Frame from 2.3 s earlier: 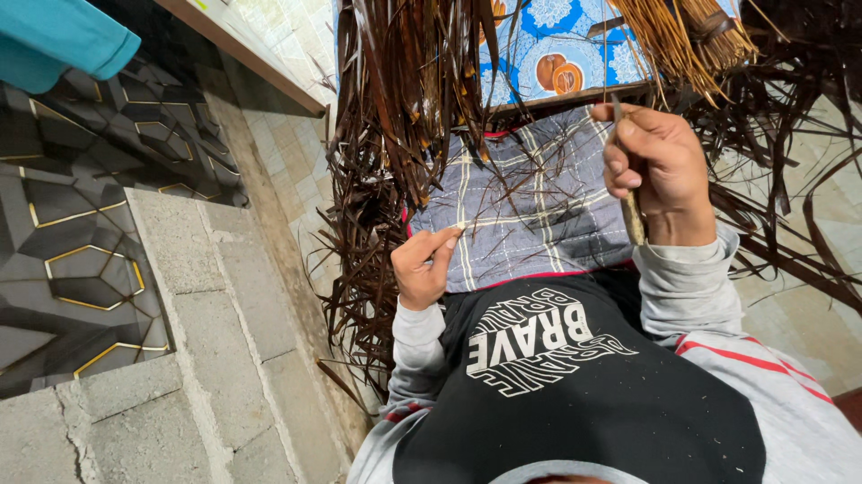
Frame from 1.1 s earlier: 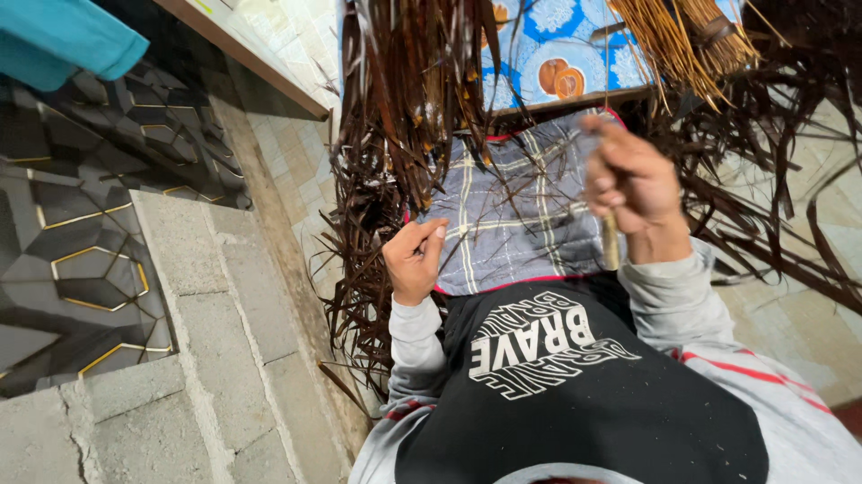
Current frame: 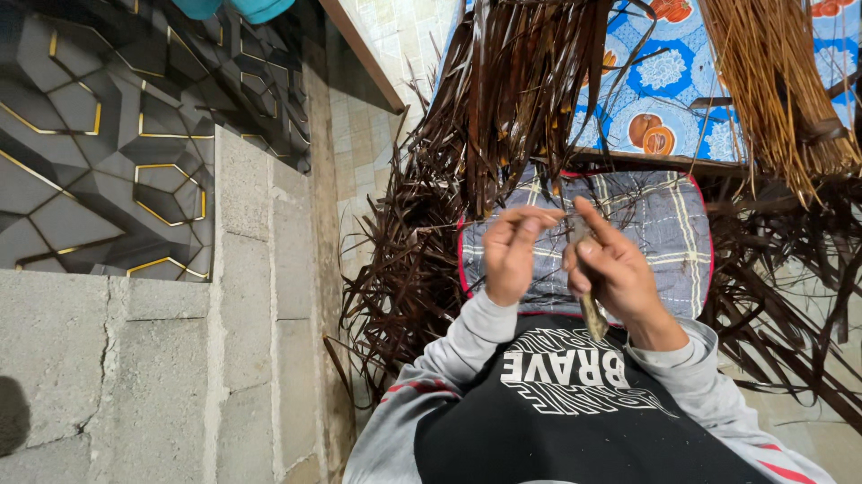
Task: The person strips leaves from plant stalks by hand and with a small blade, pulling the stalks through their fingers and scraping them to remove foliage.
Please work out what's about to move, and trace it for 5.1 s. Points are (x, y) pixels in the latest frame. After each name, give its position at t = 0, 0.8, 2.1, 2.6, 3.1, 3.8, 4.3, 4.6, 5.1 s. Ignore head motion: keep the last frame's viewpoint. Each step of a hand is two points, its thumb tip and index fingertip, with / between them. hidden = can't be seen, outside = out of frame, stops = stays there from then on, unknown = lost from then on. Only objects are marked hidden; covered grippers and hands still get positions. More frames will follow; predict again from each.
small knife with pale handle: (585, 276) (614, 270) (600, 279) (590, 278) (618, 265) (733, 239) (606, 276) (597, 280) (594, 278)
thin tan palm midrib: (555, 215) (549, 219) (520, 225) (560, 238) (573, 232) (519, 190) (519, 227) (531, 229) (554, 235)
left hand: (534, 217)/(548, 219) (493, 233)/(497, 228) (494, 226)/(499, 224) (548, 232)/(555, 233) (525, 229)/(530, 232) (436, 221)/(442, 220) (499, 226)/(502, 226) (524, 228)/(536, 222) (575, 232)/(578, 232)
right hand: (583, 248)/(577, 198) (617, 226)/(614, 196) (604, 235)/(593, 200) (583, 241)/(572, 225) (618, 230)/(609, 203) (763, 200)/(764, 175) (603, 236)/(598, 199) (591, 242)/(590, 209) (584, 244)/(581, 213)

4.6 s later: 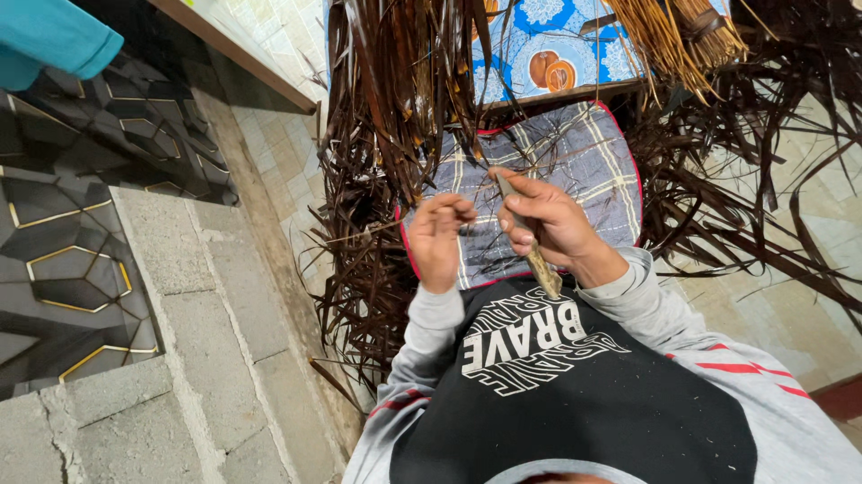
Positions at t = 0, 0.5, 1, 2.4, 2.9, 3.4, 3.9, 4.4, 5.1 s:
small knife with pale handle: (528, 237) (525, 235) (533, 233) (546, 232) (554, 214) (550, 215) (561, 205) (595, 177) (673, 46)
thin tan palm midrib: (451, 206) (475, 205) (487, 201) (448, 207) (470, 204) (449, 211) (480, 216) (577, 160) hidden
left hand: (444, 207)/(456, 196) (493, 196)/(497, 195) (489, 195)/(494, 199) (454, 199)/(461, 212) (456, 201)/(462, 217) (455, 201)/(460, 217) (465, 207)/(464, 218) (465, 196)/(466, 208) (471, 228)/(467, 217)
right hand: (512, 201)/(501, 169) (507, 205)/(495, 175) (517, 198)/(505, 172) (527, 190)/(505, 157) (544, 170)/(524, 138) (540, 166)/(525, 140) (533, 213)/(530, 206) (556, 181)/(561, 180) (653, 31)/(702, 12)

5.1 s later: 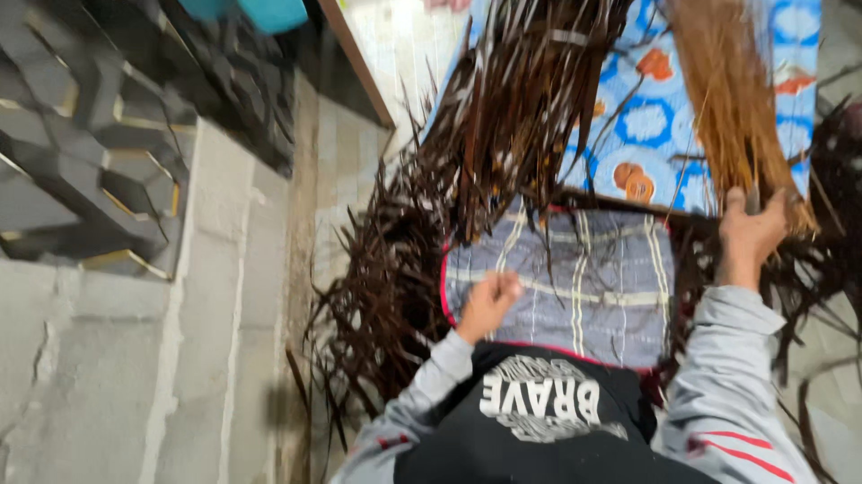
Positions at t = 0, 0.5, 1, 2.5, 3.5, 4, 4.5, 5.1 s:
small knife with pale handle: (752, 204) (622, 267) (590, 290) (598, 292) (573, 307) (558, 297) (580, 290) (483, 277)
long brown palm leaf stalk: hidden hidden hidden (520, 113) (479, 177) (521, 174) (591, 184) (539, 185)
dark brown leaf strip: hidden hidden hidden hidden hidden hidden (556, 263) (462, 232)
left hand: (518, 287)/(516, 277) (523, 273)/(519, 265) (541, 244)/(542, 219) (522, 175)/(517, 176) (472, 254)/(485, 268) (511, 264)/(517, 290) (541, 286)/(542, 308) (537, 272)/(548, 280)
right hand: (738, 185)/(787, 186) (605, 263)/(612, 244) (571, 270)/(567, 267) (583, 264)/(576, 259) (569, 280)/(553, 262) (539, 282)/(534, 273) (557, 278)/(559, 283) (454, 291)/(452, 274)

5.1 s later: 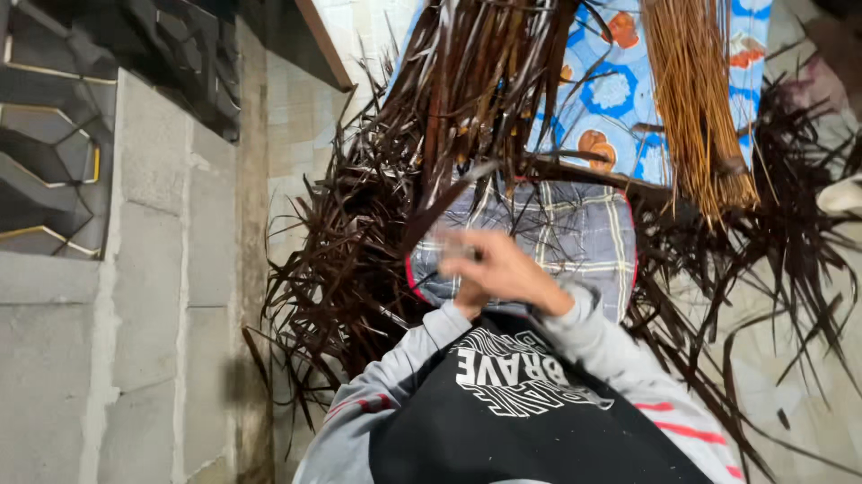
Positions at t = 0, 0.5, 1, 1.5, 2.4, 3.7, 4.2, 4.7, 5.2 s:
small knife with pale handle: (465, 253) (578, 252) (567, 268) (561, 274) (559, 268) (653, 256) (596, 269) (656, 261) (741, 256)
long brown palm leaf stalk: (519, 155) (557, 130) (595, 130) (605, 131) (644, 140) (698, 207) (720, 198) (634, 212) (422, 185)
left hand: (516, 245)/(527, 253) (512, 230)/(526, 234) (530, 210)/(547, 213) (538, 215)/(548, 216) (531, 222)/(539, 208) (472, 258)/(480, 248) (531, 245)/(537, 233) (469, 231)/(482, 227) (404, 204)/(407, 199)
right hand: (435, 268)/(432, 250) (581, 227)/(580, 204) (562, 251)/(566, 207) (552, 254)/(554, 213) (553, 257)/(551, 220) (657, 234)/(670, 208) (593, 242)/(589, 216) (657, 231)/(659, 208) (779, 225)/(785, 201)

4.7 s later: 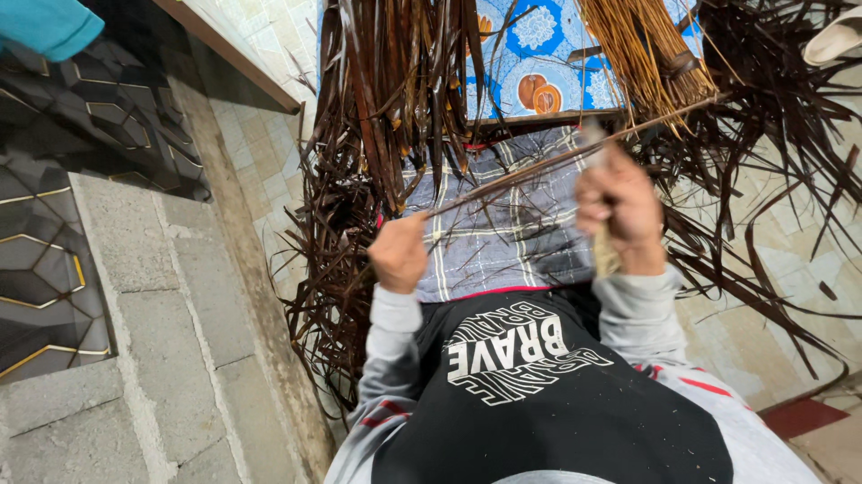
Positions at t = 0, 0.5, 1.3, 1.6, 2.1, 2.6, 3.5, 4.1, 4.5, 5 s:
small knife with pale handle: (599, 199) (683, 166) (544, 207) (659, 174) (586, 201) (533, 213) (522, 246) (522, 250) (520, 248) (559, 214)
long brown palm leaf stalk: (566, 156) (356, 194) (533, 163) (504, 161) (455, 159) (524, 107) (596, 162) (603, 178) (599, 170) (563, 161)
left hand: (417, 224)/(429, 216) (344, 219)/(348, 212) (457, 182)/(466, 187) (345, 178)/(351, 173) (432, 180)/(440, 174) (474, 196)/(479, 178) (489, 218)/(495, 223) (490, 226)/(493, 238) (488, 224)/(493, 231) (478, 228)/(482, 220)
right hand: (592, 169)/(586, 145) (710, 123)/(710, 97) (518, 175)/(515, 173) (667, 125)/(663, 140) (593, 161)/(589, 149) (539, 193)/(516, 180) (508, 239)/(489, 195) (511, 245)/(493, 209) (508, 241)/(493, 205) (547, 197)/(540, 157)

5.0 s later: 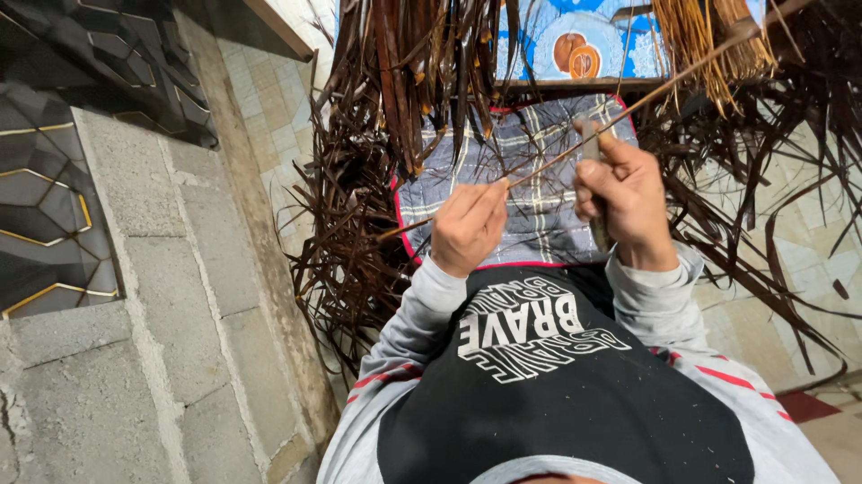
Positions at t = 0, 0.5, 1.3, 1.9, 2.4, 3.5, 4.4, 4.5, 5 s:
small knife with pale handle: (593, 186) (549, 231) (589, 224) (547, 238) (589, 218) (576, 219) (606, 204) (599, 206) (559, 221)
long brown palm leaf stalk: (606, 126) (641, 121) (596, 137) (652, 149) (626, 129) (636, 108) (667, 119) (668, 116) (618, 146)
left hand: (503, 194)/(508, 186) (511, 190)/(514, 187) (508, 199)/(513, 196) (510, 191)/(518, 196) (495, 194)/(499, 191) (495, 202)/(502, 197) (478, 208)/(489, 201) (491, 203)/(501, 194) (513, 187)/(518, 180)
right hand: (582, 166)/(580, 120) (537, 210)/(518, 168) (580, 188)/(569, 150) (532, 217)/(511, 179) (584, 181)/(585, 137) (568, 191)/(568, 148) (600, 172)/(605, 134) (591, 177)/(594, 139) (543, 185)/(526, 155)

